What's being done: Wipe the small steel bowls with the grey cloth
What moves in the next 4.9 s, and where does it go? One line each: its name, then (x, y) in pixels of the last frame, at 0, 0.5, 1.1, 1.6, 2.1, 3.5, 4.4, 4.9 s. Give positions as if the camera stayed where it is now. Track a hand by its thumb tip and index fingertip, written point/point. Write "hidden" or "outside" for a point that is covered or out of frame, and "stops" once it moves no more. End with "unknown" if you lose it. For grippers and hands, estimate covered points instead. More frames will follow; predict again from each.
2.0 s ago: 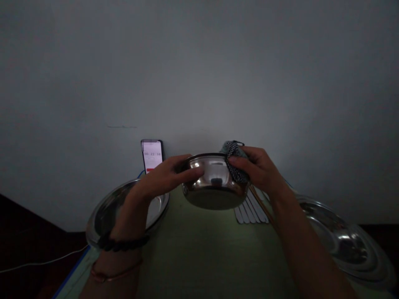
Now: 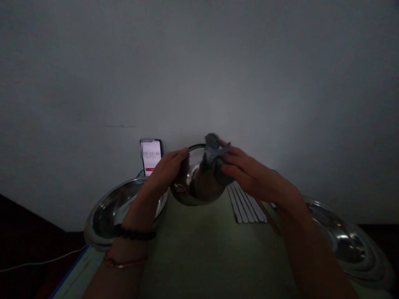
small steel bowl with yellow sticker: (196, 176) (192, 163) (187, 150) (183, 137) (202, 170) (202, 168) (207, 161) (198, 160)
grey cloth: (216, 155) (203, 147) (216, 151) (208, 141) (212, 137) (217, 154) (223, 146) (219, 148)
right hand: (223, 161)/(209, 151) (191, 166)/(187, 144) (220, 148)/(218, 131) (197, 168)/(205, 134) (207, 160)/(203, 136) (223, 148)/(217, 132) (232, 138)/(222, 131) (228, 141)/(218, 127)

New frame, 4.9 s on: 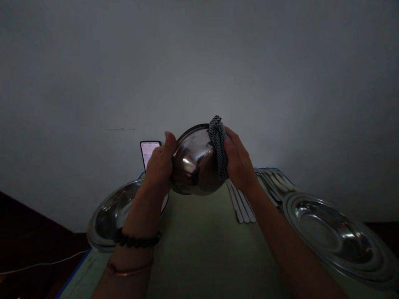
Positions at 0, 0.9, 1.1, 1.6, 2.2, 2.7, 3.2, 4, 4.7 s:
small steel bowl with yellow sticker: (197, 159) (194, 162) (194, 162) (191, 157) (185, 139) (197, 173) (188, 152) (195, 172) (181, 153)
grey cloth: (218, 147) (216, 148) (216, 148) (216, 149) (208, 146) (207, 146) (217, 149) (211, 154) (197, 150)
left hand: (177, 129)/(180, 158) (168, 130)/(181, 156) (169, 129)/(182, 157) (156, 127)/(173, 144) (156, 124)/(178, 131) (197, 137)/(198, 165) (155, 131)/(174, 134) (186, 136)/(188, 156) (163, 136)/(174, 141)
right hand: (226, 139)/(216, 126) (223, 140)/(214, 131) (222, 140)/(213, 132) (222, 141)/(216, 128) (198, 168)/(208, 135) (207, 159)/(201, 137) (220, 156)/(221, 132) (218, 149)/(208, 136) (191, 172)/(188, 140)

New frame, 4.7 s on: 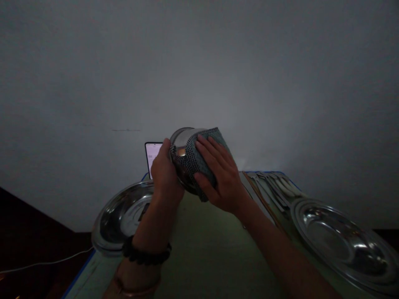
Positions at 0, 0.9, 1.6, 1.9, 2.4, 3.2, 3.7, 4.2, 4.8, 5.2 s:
small steel bowl with yellow sticker: (186, 156) (193, 158) (206, 174) (213, 167) (195, 157) (206, 176) (196, 162) (199, 155) (202, 145) (205, 166)
grey cloth: (204, 154) (220, 153) (221, 143) (218, 155) (228, 151) (222, 155) (219, 154) (220, 151) (220, 150) (233, 148)
left hand: (168, 139)/(180, 145) (163, 143)/(177, 140) (202, 140)/(212, 165) (217, 145)/(210, 175) (164, 138)/(177, 141) (208, 146)/(203, 167) (177, 137)/(183, 148) unknown
right hand: (197, 177)/(195, 145) (226, 153)/(223, 135) (206, 165)/(206, 142) (221, 153)/(216, 136) (232, 150)/(225, 136) (228, 151)/(217, 140) (222, 155)/(222, 133) (220, 157)/(216, 132) (214, 171)/(220, 134) (241, 144)/(228, 138)

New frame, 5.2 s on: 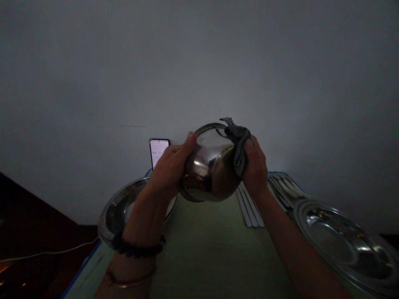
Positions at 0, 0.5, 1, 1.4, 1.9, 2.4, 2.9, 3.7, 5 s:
small steel bowl with yellow sticker: (210, 163) (197, 149) (211, 155) (212, 160) (214, 148) (202, 158) (209, 172) (208, 141) (214, 156)
grey cloth: (239, 145) (221, 148) (228, 148) (240, 148) (250, 152) (236, 155) (248, 137) (234, 149) (237, 152)
left hand: (196, 132)/(199, 160) (173, 137)/(188, 131) (201, 135)/(216, 144) (185, 133)/(198, 138) (182, 134)/(194, 141) (176, 144)/(186, 145) (194, 158)/(199, 141) (192, 139)/(185, 121) (208, 152)/(200, 143)
right hand: (247, 141)/(233, 135) (216, 159)/(217, 133) (230, 152)/(226, 128) (243, 139)/(233, 133) (247, 139)/(238, 143) (242, 152)/(232, 149) (255, 135)/(244, 134) (234, 147)/(238, 151) (232, 156)/(239, 149)

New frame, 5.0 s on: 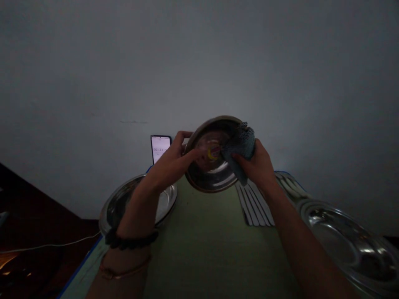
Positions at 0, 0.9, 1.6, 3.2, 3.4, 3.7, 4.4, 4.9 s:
small steel bowl with yellow sticker: (216, 154) hidden (264, 186) (247, 187) (250, 185) (254, 182) (336, 243) (351, 246)
grey cloth: (239, 150) (229, 175) hidden hidden hidden hidden (227, 185) (227, 185)
stack of nested steel bowls: (347, 243) (347, 243) (350, 239) (284, 167) (272, 173) (271, 180) (340, 236) (353, 239)
right hand: (234, 154)/(241, 147) (226, 172)/(228, 175) (342, 225)/(342, 211) (283, 165)/(282, 166) (285, 161)/(283, 158) (280, 169)/(270, 173) (351, 222)/(344, 220) (332, 209)/(328, 194)

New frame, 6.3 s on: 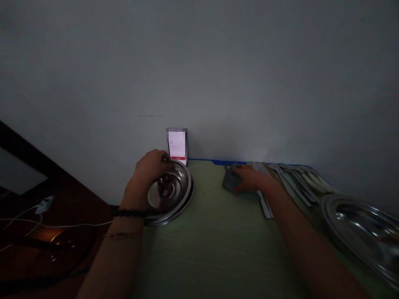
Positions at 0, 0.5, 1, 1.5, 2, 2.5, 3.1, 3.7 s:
grey cloth: (233, 179) (233, 175) (256, 138) (233, 152) (236, 152) (241, 150) (233, 149) (236, 162)
steel bowl with black and red label: (163, 188) (185, 169) (207, 181) (228, 168) (231, 172) (229, 173) (232, 185) (231, 190)
left hand: (171, 168)/(170, 166) (171, 141)/(168, 143) (195, 149)/(189, 154) (210, 150)/(206, 154) (210, 149)/(206, 154) (206, 151)/(206, 159) (217, 152)/(211, 158) (219, 155)/(209, 161)
right hand: (235, 191)/(230, 172) (235, 175)/(230, 178) (272, 130)/(271, 128) (234, 154)/(224, 142) (238, 152)/(238, 127) (252, 140)/(245, 139) (229, 160)/(235, 146) (232, 166)/(235, 159)

